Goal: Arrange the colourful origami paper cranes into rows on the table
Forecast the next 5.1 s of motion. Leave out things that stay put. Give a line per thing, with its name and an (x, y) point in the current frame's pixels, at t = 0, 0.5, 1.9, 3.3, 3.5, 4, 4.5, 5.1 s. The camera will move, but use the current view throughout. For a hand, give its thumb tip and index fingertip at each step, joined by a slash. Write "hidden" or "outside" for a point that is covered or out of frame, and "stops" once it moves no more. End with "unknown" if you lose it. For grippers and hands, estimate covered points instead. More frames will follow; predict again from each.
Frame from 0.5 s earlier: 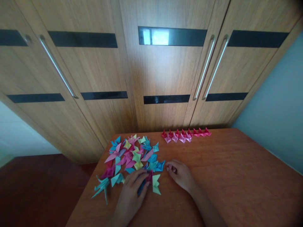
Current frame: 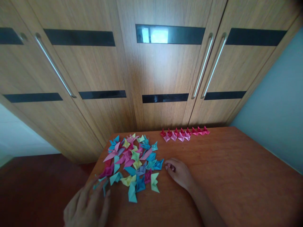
yellow paper crane: (128, 181) (128, 181) (156, 165) (193, 136) stops
light blue paper crane: (115, 178) (121, 171) (121, 174) stops
mint paper crane with spread wings: (102, 183) hidden (111, 176) stops
left hand: (107, 195)/(108, 182) (125, 186)/(126, 174) (149, 166)/(152, 165) (145, 172)/(149, 171) (144, 171)/(148, 170) (125, 153)/(128, 150) (128, 151)/(130, 152) (129, 152)/(133, 153)
right hand: (168, 167)/(165, 167) (168, 167)/(165, 167) (165, 168)/(163, 166) (195, 140)/(197, 141) (195, 141)/(197, 142) (194, 153)/(194, 154) stops

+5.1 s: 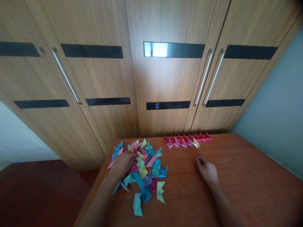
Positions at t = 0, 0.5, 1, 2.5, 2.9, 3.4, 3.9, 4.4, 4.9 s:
yellow paper crane: (140, 155) (140, 156) (141, 156) (169, 178) (206, 149) (205, 145) stops
left hand: (134, 158)/(137, 160) (135, 160)/(138, 161) (135, 163)/(138, 162) (158, 180)/(164, 179) (157, 178)/(163, 177) (156, 178)/(162, 178) (154, 176)/(160, 174) (137, 168)/(140, 169) (143, 178)/(143, 178)
right hand: (197, 160)/(196, 161) (198, 160)/(196, 160) (198, 160)/(197, 161) (176, 178)/(176, 181) (210, 154)/(211, 154) (207, 148)/(209, 147) (206, 147)/(207, 147) (204, 156)/(204, 156) (202, 158)/(202, 158)

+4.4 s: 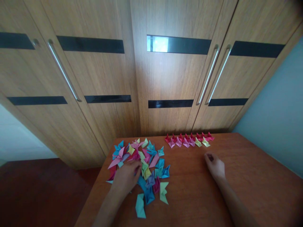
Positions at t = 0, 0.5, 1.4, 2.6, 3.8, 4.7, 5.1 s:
yellow paper crane: (147, 173) (147, 172) (159, 168) (216, 145) (212, 143) stops
yellow paper crane: (131, 150) (131, 150) (131, 150) (131, 150) (131, 150) (133, 151) (136, 147)
left hand: (139, 168)/(142, 169) (145, 178)/(146, 178) (150, 170)/(153, 168) (156, 175)/(162, 172) (134, 159)/(136, 155) (130, 155)/(130, 158) (131, 153)/(131, 153)
right hand: (206, 156)/(206, 155) (205, 157)/(204, 157) (191, 163)/(189, 162) (219, 148)/(221, 151) (211, 154)/(210, 154) (206, 156)/(205, 156) (207, 156)/(206, 156)

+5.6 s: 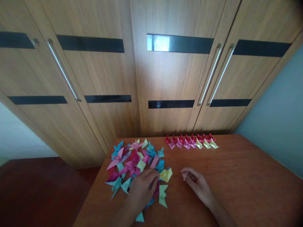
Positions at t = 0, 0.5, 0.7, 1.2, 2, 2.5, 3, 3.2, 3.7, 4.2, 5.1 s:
yellow paper crane: (166, 175) (172, 183) (184, 169) (225, 148) (219, 143) stops
light blue paper crane: (140, 217) (140, 217) (140, 217) (140, 217) (140, 217) (140, 217) (140, 217) (140, 217) (140, 212) (138, 211) (168, 174)
left hand: (156, 178)/(161, 178) (162, 185)/(167, 186) (160, 183)/(166, 183) (159, 182)/(165, 181) (153, 175)/(157, 172) (149, 172)/(152, 170) (147, 170)/(150, 167) (148, 171)/(152, 169) (144, 205)/(148, 195) (138, 210)/(141, 200) (165, 174)/(165, 161)
right hand: (184, 174)/(182, 173) (178, 182)/(177, 184) (192, 171)/(191, 171) (229, 152)/(231, 154) (220, 146)/(223, 149) (221, 147)/(224, 149) (226, 153)/(227, 155) (217, 158)/(217, 158) (187, 164)/(185, 165) (186, 165)/(184, 167) (177, 180)/(175, 178)

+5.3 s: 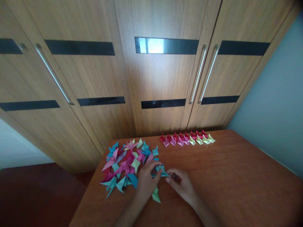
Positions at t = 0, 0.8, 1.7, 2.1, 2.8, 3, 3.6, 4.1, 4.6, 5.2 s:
light blue paper crane: (161, 171) (175, 178) (165, 149) stops
light blue paper crane: (155, 151) (155, 151) (155, 151) (155, 151) (155, 151) (155, 151) (156, 151) (157, 150) (175, 146) (175, 149)
left hand: (161, 170)/(163, 165) (171, 180)/(175, 178) (163, 152)/(165, 153) (166, 151)/(166, 152) (166, 151)/(167, 151) (157, 146)/(158, 146) (154, 154)/(154, 154) (154, 152)/(156, 154) (174, 146)/(175, 147) (172, 148)/(174, 150)
right hand: (167, 178)/(166, 176) (178, 168)/(176, 172) (182, 163)/(179, 165) stops

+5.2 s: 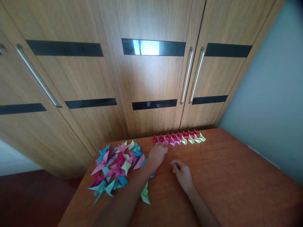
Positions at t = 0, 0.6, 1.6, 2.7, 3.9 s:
light blue paper crane: (110, 188) hidden (114, 187) (142, 167) (171, 147)
left hand: (163, 149)/(166, 151) (129, 178)/(132, 176) (109, 195)/(113, 186) (137, 173)/(139, 171) (168, 151)/(167, 148)

